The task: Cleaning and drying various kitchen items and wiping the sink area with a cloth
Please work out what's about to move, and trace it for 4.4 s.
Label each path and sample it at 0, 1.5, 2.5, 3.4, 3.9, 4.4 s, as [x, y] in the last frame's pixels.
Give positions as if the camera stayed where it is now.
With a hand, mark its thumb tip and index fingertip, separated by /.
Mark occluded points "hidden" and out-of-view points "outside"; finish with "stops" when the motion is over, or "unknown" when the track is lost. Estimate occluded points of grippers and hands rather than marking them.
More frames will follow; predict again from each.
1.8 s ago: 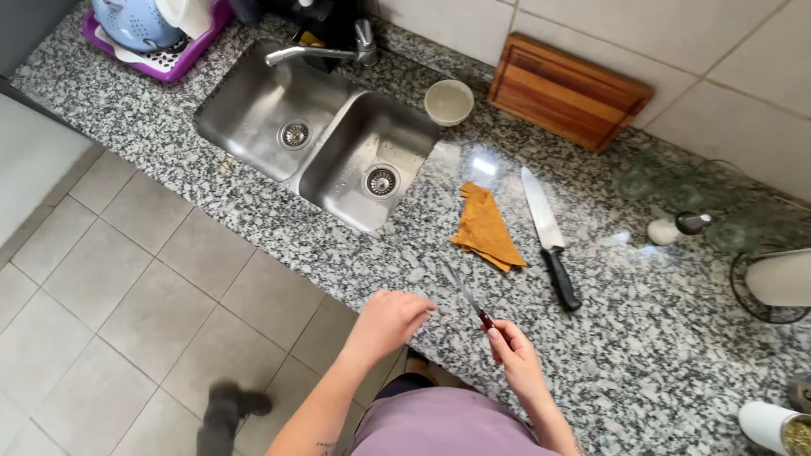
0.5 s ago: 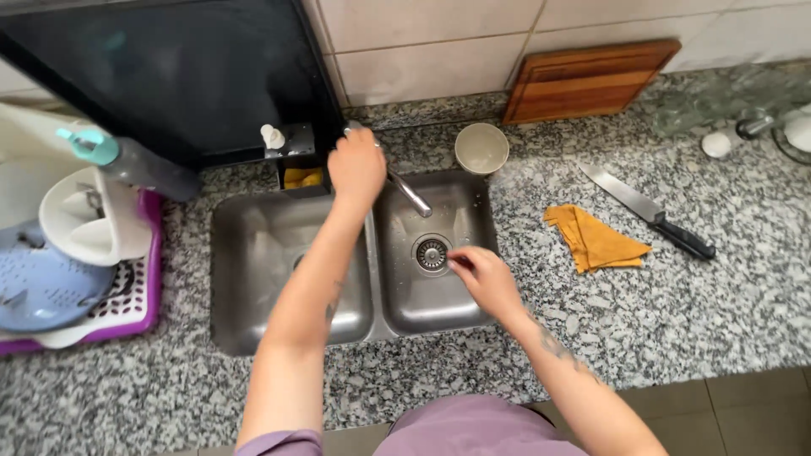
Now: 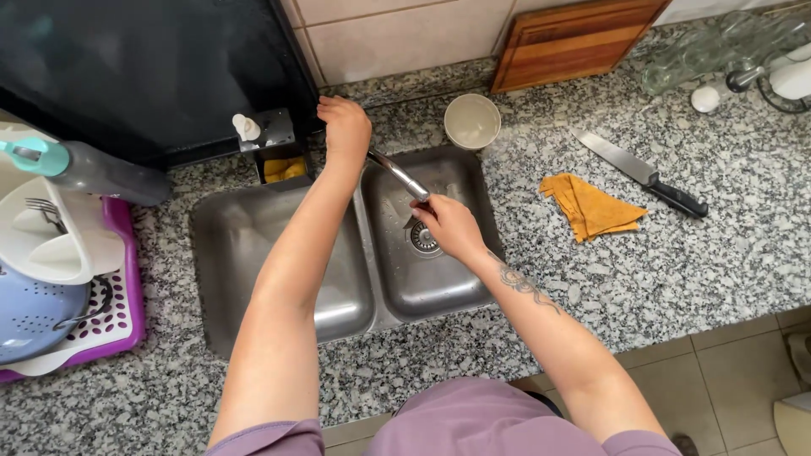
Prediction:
small knife with dark red handle: [418, 208] [480, 297] outside [44, 224] stops
left hand: [346, 116]/[335, 98] [400, 365]/[403, 354] outside [243, 369]/[254, 346] [431, 424]/[443, 407] [443, 389]/[444, 369]
right hand: [413, 211]/[418, 207] [485, 316]/[478, 305] [274, 368]/[261, 339] [352, 392]/[334, 357] outside/[538, 450] [567, 415]/[562, 395]

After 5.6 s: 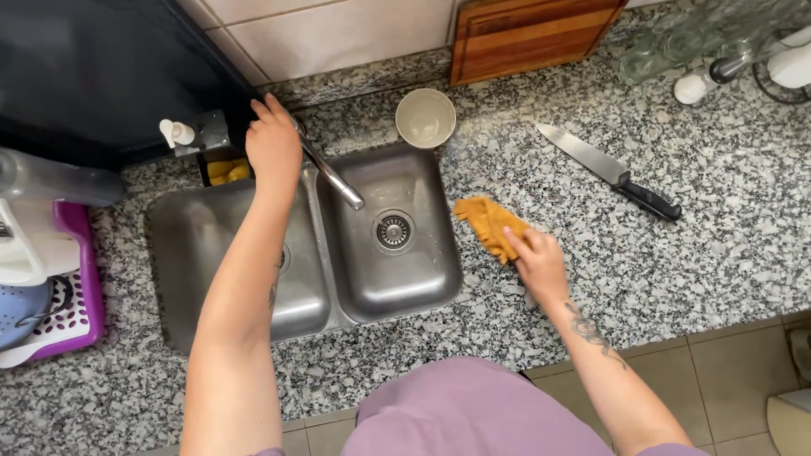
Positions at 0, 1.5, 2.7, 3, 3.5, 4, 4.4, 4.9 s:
orange cloth: [492, 225] [387, 185] [382, 202] [374, 234] [379, 227] [383, 218] [386, 219] [377, 228]
left hand: [281, 127]/[267, 98] [345, 218]/[332, 201] [351, 207]/[353, 202] [371, 224]/[360, 206] [375, 226]/[373, 209] [384, 222]/[372, 208] [366, 220]/[367, 217] [360, 223]/[363, 222]
right hand: [513, 248]/[502, 231] [379, 191]/[385, 178] [367, 214]/[382, 188] [382, 184]/[379, 191] [373, 230]/[366, 220] [386, 207]/[382, 205] [379, 209]/[383, 184] [313, 133]/[300, 112]

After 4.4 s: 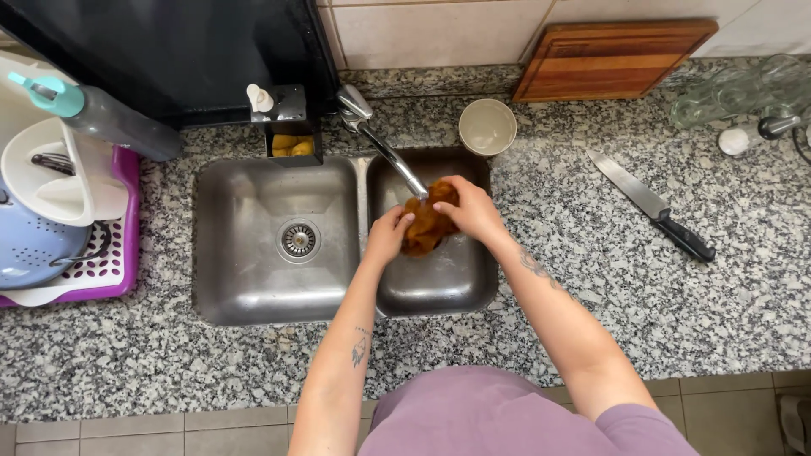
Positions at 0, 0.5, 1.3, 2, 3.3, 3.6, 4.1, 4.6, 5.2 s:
orange cloth: [428, 219] [416, 218] [421, 223] [440, 207] [431, 212] [433, 207] [436, 214] [444, 198] [401, 210]
left hand: [415, 215]/[414, 213] [414, 216]/[412, 216] [422, 199]/[420, 199] [394, 209]/[401, 200] [417, 198]/[415, 196] [431, 217]/[425, 200] [425, 210]/[423, 205] [414, 215]/[408, 193] [394, 213]/[382, 204]
right hand: [436, 205]/[442, 182] [379, 124]/[370, 102] [424, 218]/[424, 207] [483, 189]/[487, 179] [445, 208]/[455, 185] [437, 198]/[442, 195] [427, 234]/[449, 196] [460, 201]/[478, 169] [406, 220]/[406, 210]

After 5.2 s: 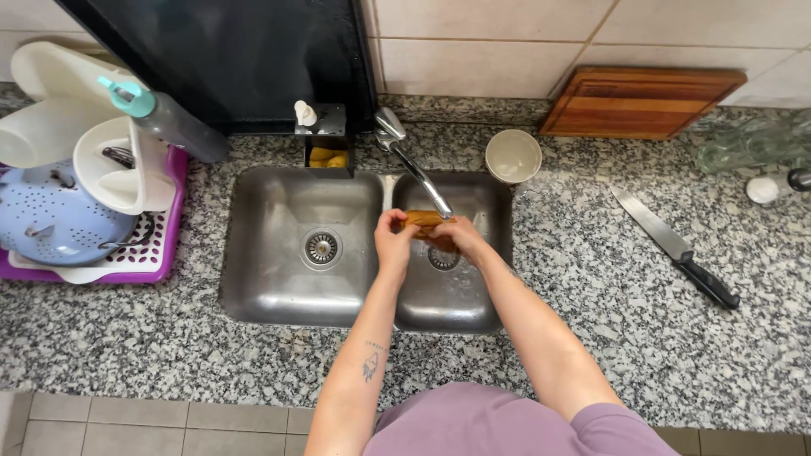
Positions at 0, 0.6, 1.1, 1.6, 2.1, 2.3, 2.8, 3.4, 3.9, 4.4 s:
orange cloth: [424, 225] [455, 295] [455, 289] [455, 285] [468, 274] [477, 274] hidden hidden [445, 281] [453, 299]
left hand: [418, 228]/[407, 219] [456, 261]/[474, 256] [453, 253]/[447, 252] [466, 315]/[462, 288] [388, 157]/[400, 126] [394, 204]/[406, 177] [456, 308]/[453, 301] [460, 255]/[458, 260] [428, 286]/[424, 272] [447, 348]/[422, 267]
right hand: [428, 236]/[429, 227] [442, 303]/[437, 299] [467, 248]/[466, 244] [463, 272]/[457, 271] [464, 296]/[474, 285] [460, 295]/[473, 295] [412, 342]/[441, 344] [435, 294]/[443, 283] [443, 310]/[447, 264] [493, 244]/[496, 250]

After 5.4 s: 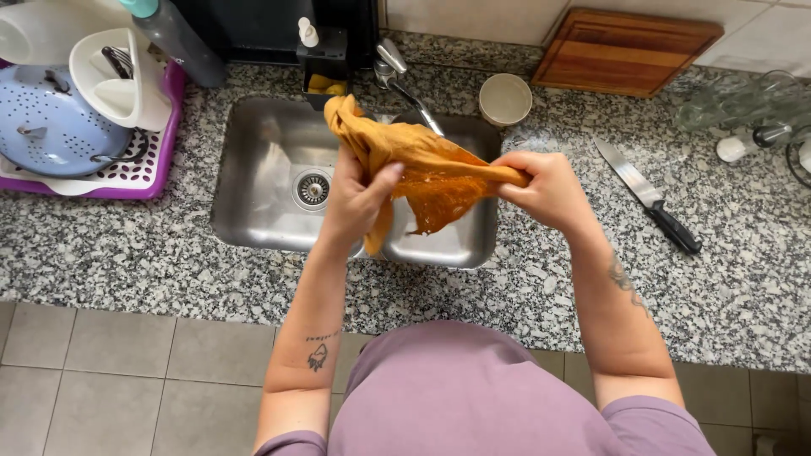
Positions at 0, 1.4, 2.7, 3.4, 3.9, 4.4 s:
orange cloth: [416, 168] [406, 270] [455, 343] [377, 309] [206, 290] [164, 142]
left hand: [397, 169]/[380, 130] [374, 258]/[377, 242] [414, 321]/[417, 291] [267, 435]/[269, 417] outside/[143, 453] [63, 385]/[76, 375]
right hand: [497, 192]/[487, 177] [443, 259]/[444, 251] [485, 340]/[464, 339] [362, 332]/[351, 297] [190, 309]/[178, 275] [140, 143]/[150, 115]

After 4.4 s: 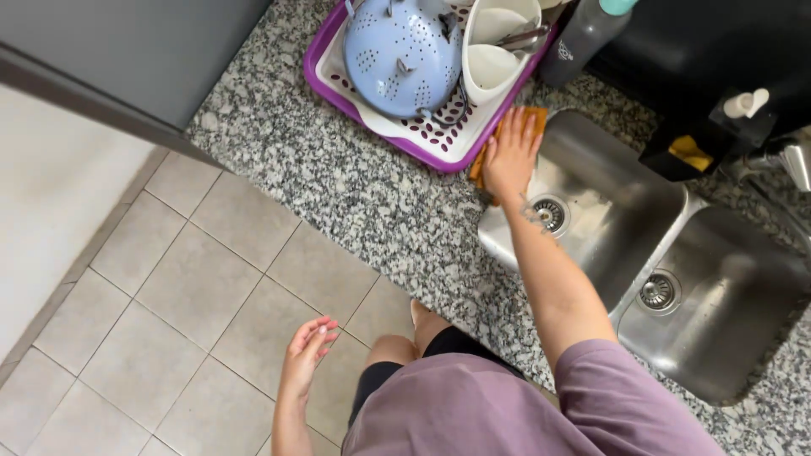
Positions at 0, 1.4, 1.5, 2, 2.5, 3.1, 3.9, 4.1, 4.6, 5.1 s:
orange cloth: [509, 143] [258, 155] [314, 173] [588, 393] [730, 441] outside outside outside outside outside
left hand: [324, 330]/[329, 321] [213, 214]/[226, 208] [248, 214]/[261, 208] [468, 388]/[479, 382] [645, 394]/[647, 389] outside outside/[790, 214] outside outside outside
right hand: [490, 134]/[511, 109] [229, 185]/[220, 148] [277, 202]/[281, 162] [551, 378]/[589, 371] [695, 412]/[733, 403] [810, 382]/outside outside outside outside outside

